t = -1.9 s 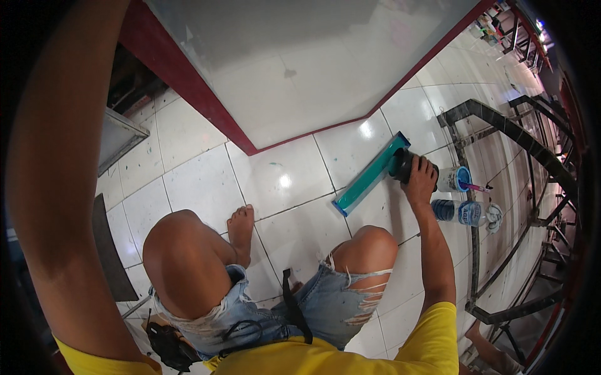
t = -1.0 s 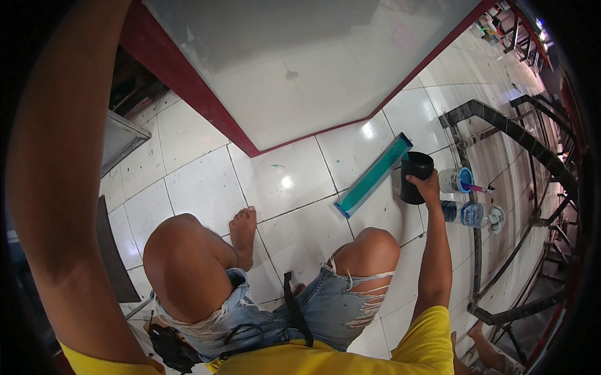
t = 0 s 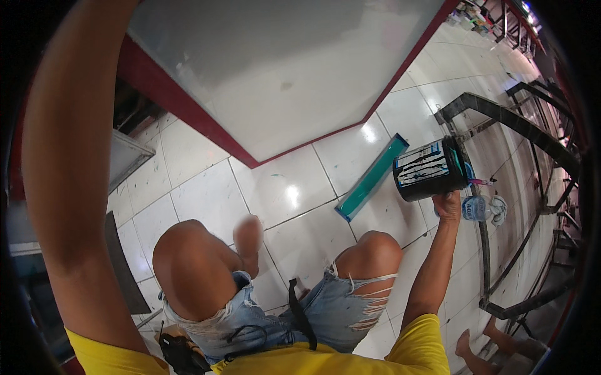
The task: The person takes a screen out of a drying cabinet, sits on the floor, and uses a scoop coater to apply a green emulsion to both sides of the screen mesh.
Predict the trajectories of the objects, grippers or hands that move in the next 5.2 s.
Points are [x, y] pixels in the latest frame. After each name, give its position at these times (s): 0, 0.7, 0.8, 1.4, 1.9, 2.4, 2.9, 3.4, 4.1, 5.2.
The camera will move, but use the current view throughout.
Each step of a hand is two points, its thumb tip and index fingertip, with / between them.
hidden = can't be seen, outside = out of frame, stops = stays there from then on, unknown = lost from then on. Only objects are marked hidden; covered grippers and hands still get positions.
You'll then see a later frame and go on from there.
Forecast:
red-edged mesh screen frame: [277, 61] [300, 49] [300, 46] [310, 45] [334, 49] [353, 56] [359, 81] [341, 75] [344, 75] [318, 70]
scoop coater with green emulsion: [371, 178] [371, 178] [371, 178] [371, 178] [371, 178] [371, 178] [371, 178] [371, 178] [371, 178] [358, 179]
black emulsion container: [430, 170] [430, 213] [423, 218] [416, 222] stops
right hand: [447, 197]/[440, 163] [423, 225]/[440, 215] [416, 228]/[434, 219] [395, 235]/[415, 227] [369, 259]/[381, 251] [367, 255]/[379, 250] [363, 253]/[373, 248] [372, 263]/[374, 256] [373, 180]/[377, 182] [362, 184]/[364, 185]

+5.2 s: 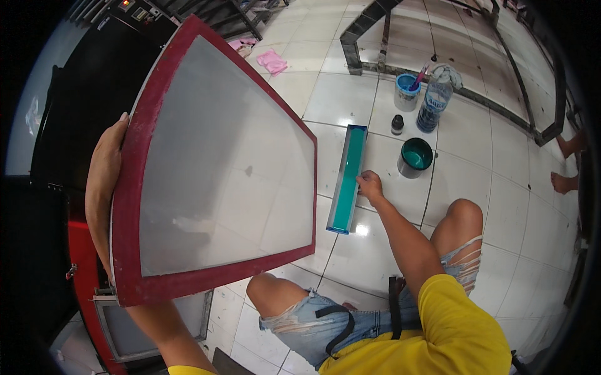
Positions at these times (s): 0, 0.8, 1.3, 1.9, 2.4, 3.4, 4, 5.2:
scoop coater with green emulsion: [348, 178] [340, 192] [330, 193] [325, 193] stops
left hand: [118, 109]/[132, 125] [109, 107]/[116, 109] [111, 110]/[126, 117] [109, 110]/[119, 114] [110, 110]/[121, 114] [110, 109]/[118, 109] [110, 112]/[119, 112] [108, 111]/[111, 112]
right hand: [356, 177]/[359, 176] [345, 192]/[348, 186] [335, 193]/[338, 189] [330, 192]/[333, 188] stops

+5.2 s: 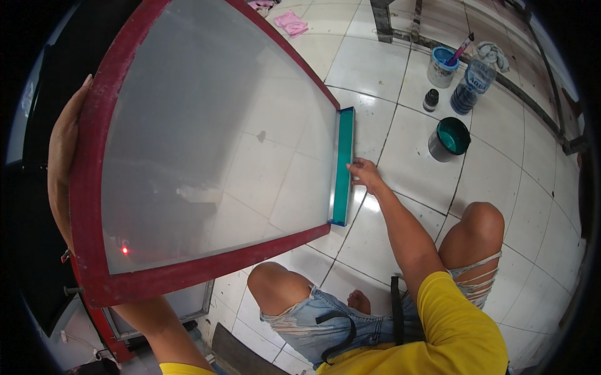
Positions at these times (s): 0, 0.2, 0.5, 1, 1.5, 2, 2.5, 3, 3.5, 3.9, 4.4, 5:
red-edged mesh screen frame: [218, 137] [217, 136] [213, 136] [199, 141] [200, 141] [194, 140] [190, 145] [186, 142] [183, 144] [185, 142] [189, 138] [204, 137]
scoop coater with green emulsion: [343, 166] [342, 166] [342, 166] [337, 167] [341, 166] [341, 163] [333, 163] [325, 158] [312, 151] [306, 147] [298, 140] [310, 141]
left hand: [83, 88]/[92, 87] [81, 90]/[90, 85] [86, 88]/[96, 85] [88, 87]/[96, 87] [85, 79]/[102, 89] [92, 72]/[110, 87] [94, 60]/[118, 81] [95, 66]/[124, 83] [93, 65]/[122, 78] [104, 56]/[139, 71] [102, 57]/[131, 69] [106, 45]/[140, 67]
right hand: [346, 166]/[352, 161] [345, 165]/[352, 160] [342, 165]/[349, 161] [338, 166]/[345, 161] [339, 166]/[346, 162] [339, 164]/[349, 159] [333, 162]/[345, 154] [324, 157]/[332, 158] [314, 148]/[322, 149] [307, 139]/[315, 144] [300, 131]/[307, 136] [325, 130]/[319, 131]

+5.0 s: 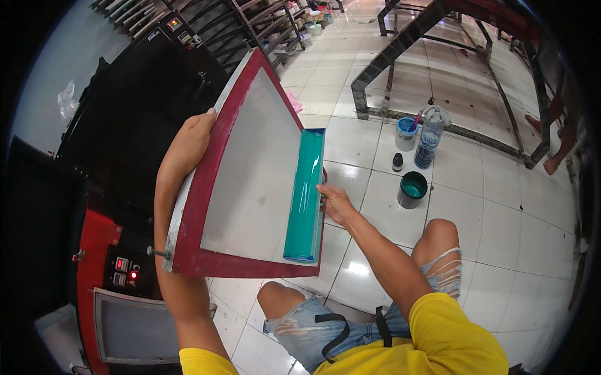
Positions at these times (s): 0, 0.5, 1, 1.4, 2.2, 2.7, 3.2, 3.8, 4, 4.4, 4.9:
red-edged mesh screen frame: [255, 176] [255, 183] [236, 180] [245, 193] [256, 208] [251, 206] [251, 204] [247, 206] [250, 205] [248, 206] [244, 207]
scoop coater with green emulsion: [306, 194] [340, 199] [362, 195] [364, 197] [341, 219] [334, 223] [330, 225] [324, 231] stops
left hand: [211, 106]/[217, 126] [218, 127]/[208, 142] [166, 163]/[167, 151] [136, 173]/[150, 149] [180, 156]/[199, 153] [185, 143]/[206, 134] [191, 140]/[188, 120] [193, 146]/[177, 132] [195, 147]/[179, 131] [191, 149]/[177, 133] [188, 150]/[173, 133]
right hand: [317, 186]/[312, 188] [353, 190]/[347, 192] [376, 186]/[370, 187] [376, 190]/[369, 191] [349, 216]/[344, 213] [341, 221]/[337, 217] [336, 224]/[334, 220] [330, 229]/[329, 226] stops

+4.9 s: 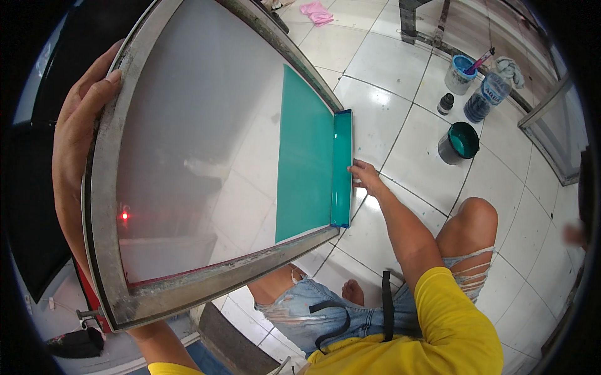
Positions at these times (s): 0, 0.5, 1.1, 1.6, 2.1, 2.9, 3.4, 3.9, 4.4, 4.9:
red-edged mesh screen frame: [225, 145] [226, 148] [225, 145] [221, 147] [211, 150] [203, 149] [200, 146] [197, 147] [190, 153] [189, 155]
scoop coater with green emulsion: [343, 169] [345, 168] [345, 168] [344, 168] [344, 167] [343, 167] [344, 169] [341, 167] [333, 164] [327, 160]
left hand: [122, 74]/[118, 53] [124, 72]/[122, 50] [126, 74]/[124, 53] [124, 78]/[121, 55] [125, 83]/[126, 56] [122, 88]/[118, 64] [122, 91]/[121, 69] [118, 95]/[117, 72] [117, 97]/[120, 69] [115, 92]/[122, 63]
right hand: [350, 168]/[351, 162] [350, 167]/[352, 161] [348, 166]/[352, 161] [346, 166]/[349, 162] [341, 166]/[347, 163] [340, 167]/[350, 162] [341, 169]/[351, 164] [338, 168]/[347, 161] [332, 163]/[340, 160] [324, 160]/[336, 154]

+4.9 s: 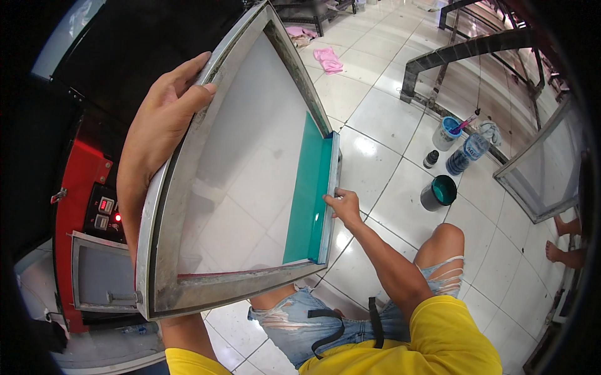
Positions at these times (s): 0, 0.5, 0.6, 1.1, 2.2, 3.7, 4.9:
red-edged mesh screen frame: [254, 169] [255, 172] [256, 170] [259, 172] [272, 169] [244, 141] [262, 174]
scoop coater with green emulsion: [325, 198] [319, 192] [319, 189] [310, 184] [339, 185] [393, 183] [346, 206]
left hand: [211, 90]/[202, 64] [218, 92]/[209, 60] [221, 91]/[212, 58] [220, 93]/[214, 57] [222, 81]/[214, 48] [200, 48]/[176, 77] [174, 70]/[182, 84]
right hand: [324, 197]/[333, 193] [320, 188]/[325, 188] [319, 186]/[324, 186] [314, 178]/[318, 181] [356, 175]/[341, 174] [409, 181]/[401, 178] [354, 206]/[349, 201]

